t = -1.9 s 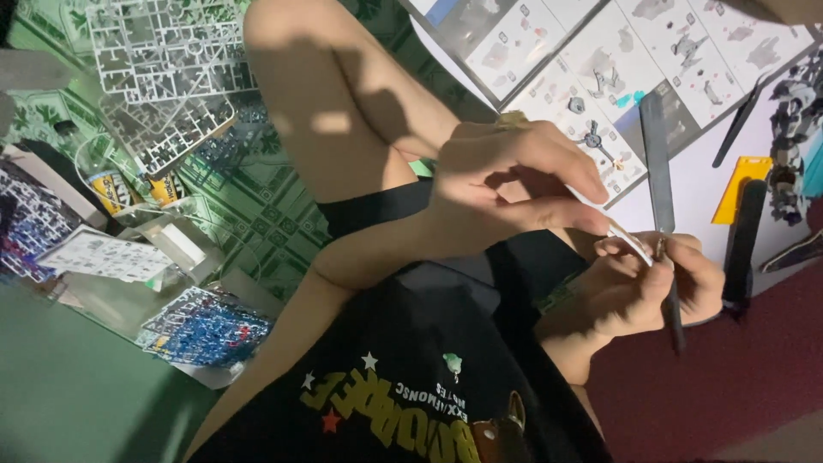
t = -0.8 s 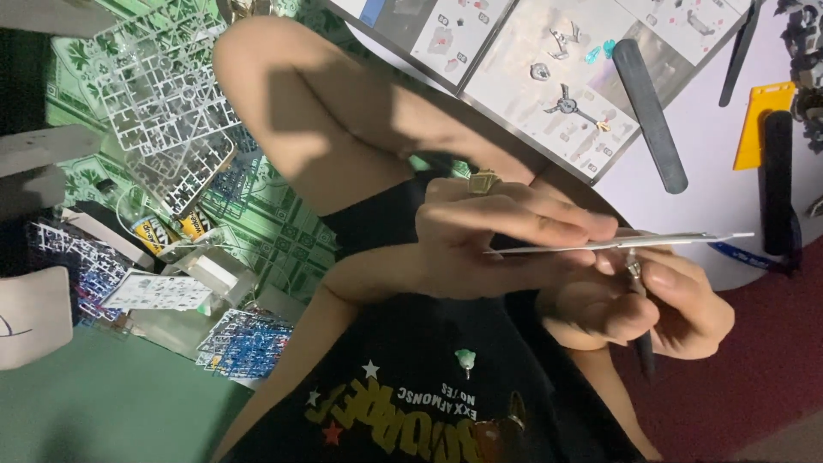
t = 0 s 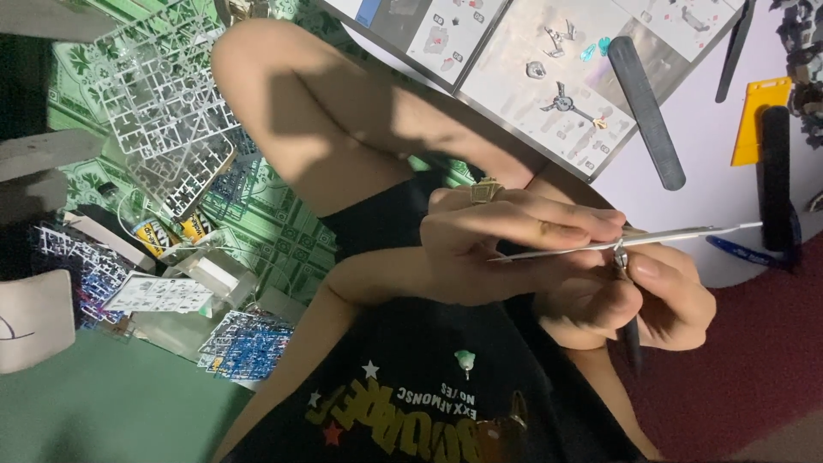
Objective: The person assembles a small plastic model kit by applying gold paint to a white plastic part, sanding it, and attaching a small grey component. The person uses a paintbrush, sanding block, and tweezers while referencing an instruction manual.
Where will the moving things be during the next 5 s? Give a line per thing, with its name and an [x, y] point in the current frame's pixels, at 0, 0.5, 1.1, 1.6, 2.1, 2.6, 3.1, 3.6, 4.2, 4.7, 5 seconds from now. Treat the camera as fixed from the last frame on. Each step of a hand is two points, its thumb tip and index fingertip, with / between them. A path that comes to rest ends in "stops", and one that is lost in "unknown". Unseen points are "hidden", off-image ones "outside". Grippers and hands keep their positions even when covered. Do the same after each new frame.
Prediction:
white and gold model sword blade: [624, 242] [620, 243] [612, 244] [616, 250] [615, 254] [610, 257] [599, 251] [591, 239] [582, 245] stops
black-handled hobby knife: [628, 313] [645, 301] [659, 301] [654, 308] [650, 311] [645, 310] [673, 308] [706, 306] [713, 291] [709, 324] [686, 351]
left hand: [584, 280]/[582, 244] [581, 272]/[586, 232] [564, 254]/[585, 252] [566, 259]/[584, 270] [563, 266]/[584, 268] [567, 261]/[585, 266] [551, 255]/[569, 249] [569, 252]/[583, 225] [564, 284]/[578, 224] [566, 267]/[566, 239] [569, 258]/[572, 231]
right hand: [630, 293]/[646, 267] [650, 321]/[655, 272] [639, 267]/[653, 263] [631, 291]/[636, 269] [618, 270]/[631, 267] [623, 326]/[617, 273] [686, 353]/[663, 304] [690, 259]/[718, 255] [722, 276]/[709, 232] [728, 281]/[722, 254] [726, 333]/[727, 300]

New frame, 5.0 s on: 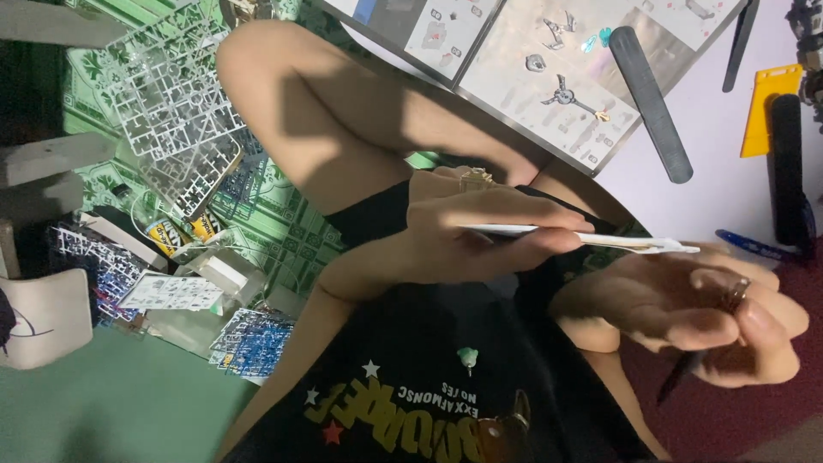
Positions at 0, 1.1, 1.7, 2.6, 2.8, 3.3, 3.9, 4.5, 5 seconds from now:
white and gold model sword blade: [581, 238] [597, 239] [597, 220] [592, 229] [563, 214] [500, 193] [491, 196] [507, 219] [532, 188]
black-handled hobby knife: [697, 350] [640, 314] [675, 312] [659, 311] [721, 297] [735, 195] [749, 93] stops
black sanding stick: [788, 167] [788, 167] [788, 167] [788, 167] [788, 167] [788, 167] [803, 97] outside [673, 197]
left hand: [569, 254]/[571, 226] [579, 265]/[584, 231] [570, 258]/[577, 230] [577, 258]/[581, 229] [540, 224]/[545, 206] [490, 186]/[498, 179] [485, 162]/[495, 177] [502, 238]/[507, 221] [555, 221]/[565, 198]
right hand: [736, 332]/[739, 297] [634, 284]/[649, 257] [666, 300]/[668, 264] [650, 305]/[653, 270] [712, 259]/[732, 221] [750, 82]/[750, 38] [810, 123]/outside outside [667, 214]/[654, 221]

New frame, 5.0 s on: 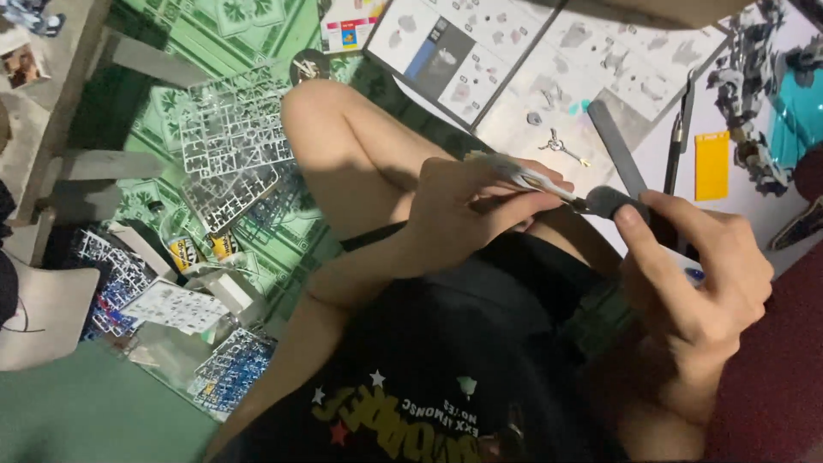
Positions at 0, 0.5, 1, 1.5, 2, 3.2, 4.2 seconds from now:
white and gold model sword blade: [530, 179] [528, 171] [523, 174] [536, 194] [559, 181] [554, 191] [551, 187]
black sanding stick: [643, 219] [642, 211] [634, 215] [684, 208] [675, 217] [590, 227] [593, 219]
left hand: [548, 207]/[555, 184] [551, 195]/[563, 172] [545, 198]/[558, 168] [529, 213]/[540, 187] [526, 200]/[549, 173] [549, 222]/[545, 195] [539, 225]/[545, 189]
right hand: [635, 214]/[624, 214] [629, 204]/[616, 199] [610, 207]/[607, 200] [603, 203]/[631, 176] [655, 212]/[701, 147] [566, 218]/[592, 206] [566, 216]/[591, 199]

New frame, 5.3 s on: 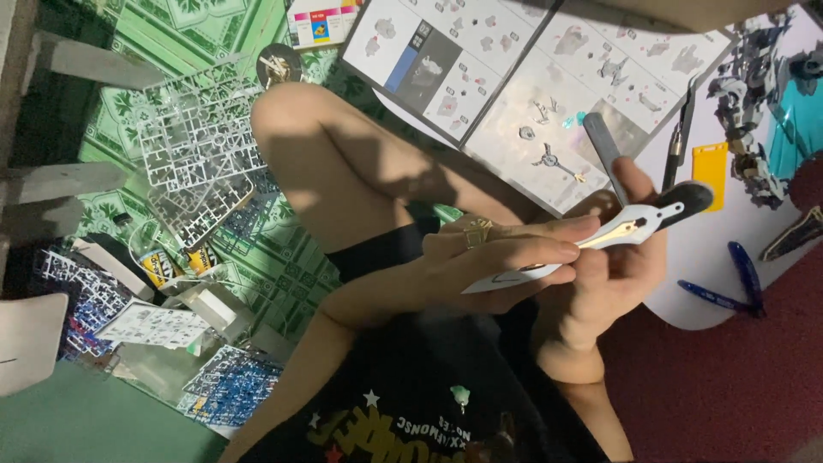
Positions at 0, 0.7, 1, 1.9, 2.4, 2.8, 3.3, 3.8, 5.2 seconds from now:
white and gold model sword blade: [575, 248] [580, 258] [576, 245] [576, 246] [585, 239] [595, 255] [594, 252] [592, 246] [585, 235]
black sanding stick: [662, 211] [708, 233] [720, 251] [718, 282] [614, 278] [611, 276] [608, 273] hidden [632, 262]
left hand: [562, 281]/[575, 248] [560, 288]/[573, 257] [557, 275]/[574, 248] [560, 270]/[577, 243] [565, 269]/[583, 234] [573, 289]/[566, 232] [573, 290]/[565, 231] [572, 283]/[565, 232] [567, 273]/[559, 221]
right hand: [592, 239]/[629, 171] [624, 262]/[699, 174] [681, 258]/[693, 211] [694, 304]/[759, 222] [600, 284]/[621, 250] [588, 276]/[613, 248] [586, 274]/[607, 246] [594, 258]/[620, 228] [606, 255]/[633, 230]

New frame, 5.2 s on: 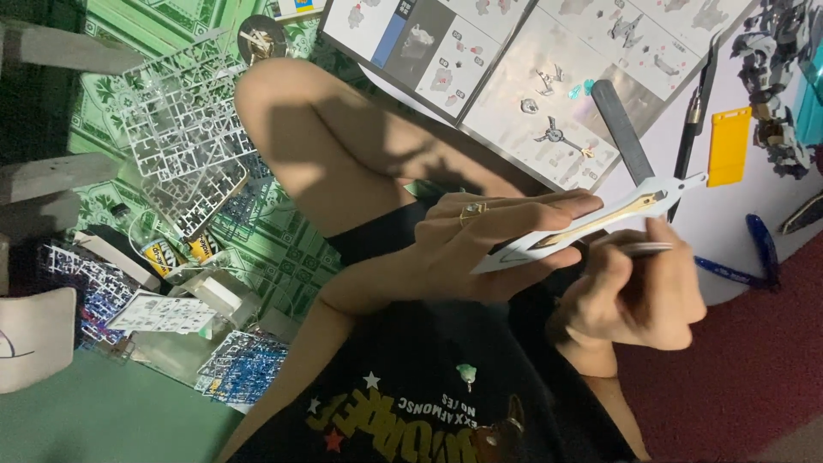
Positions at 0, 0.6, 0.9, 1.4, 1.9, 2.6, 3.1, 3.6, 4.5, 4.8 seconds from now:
white and gold model sword blade: [589, 225] [579, 225] [577, 231] [510, 236] [460, 167] [466, 181] [438, 172] [446, 155] [438, 162] [426, 167]
black sanding stick: [646, 248] [619, 226] [630, 225] [595, 249] [653, 161] [638, 161] stops
grey sword hilt with gold tip: [559, 138] [559, 138] [559, 138] [559, 138] [559, 138] [559, 138] [559, 138] [542, 151] [487, 154] [467, 164]
left hand: [571, 265]/[558, 213] [564, 260]/[560, 216] [563, 261]/[559, 221] [523, 243]/[525, 225] [447, 172]/[454, 163] [461, 181]/[457, 184] [475, 185]/[482, 173] [481, 173]/[487, 156] [478, 179]/[475, 180] [470, 185]/[466, 182]
right hand: [615, 241]/[647, 212] [593, 231]/[605, 209] [594, 226]/[623, 205] [527, 223]/[546, 218] [640, 162]/[669, 131] [529, 208]/[528, 205] [565, 169]/[572, 148] [540, 187]/[547, 179] [526, 192]/[535, 188] [518, 200]/[526, 194]

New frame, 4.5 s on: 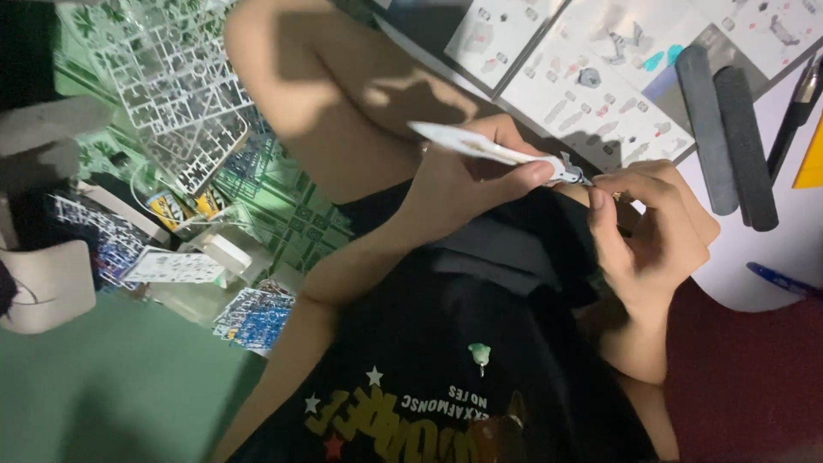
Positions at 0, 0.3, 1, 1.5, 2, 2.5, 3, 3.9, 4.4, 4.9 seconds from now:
white and gold model sword blade: [489, 149] [473, 154] [496, 164] [465, 94] [441, 62] [440, 57] [440, 67] [476, 131] [479, 135] [491, 139]
grey sword hilt with gold tip: [579, 177] [549, 190] [592, 209] [581, 147] [564, 110] [591, 52] [559, 68] [587, 160] [604, 174] [610, 174]
small grey V-shaped guard piece: [620, 48] [620, 48] [620, 48] [620, 48] [620, 48] hidden hidden [566, 158] [572, 175] [586, 164]
left hand: [540, 180]/[534, 176] [529, 187]/[523, 180] [546, 208]/[550, 190] [531, 145]/[529, 134] [537, 167]/[504, 83] [504, 89]/[510, 79] [502, 101]/[518, 85] [540, 167]/[567, 147] [549, 174]/[573, 155] [555, 176]/[581, 151]
right hand: [593, 189]/[606, 187] [582, 200]/[594, 195] [551, 193]/[556, 196] [620, 123]/[642, 100] [658, 110]/[692, 82] [637, 111]/[666, 91] [596, 92]/[634, 62] [550, 168]/[597, 139] [561, 181]/[598, 154] [608, 171]/[618, 169]

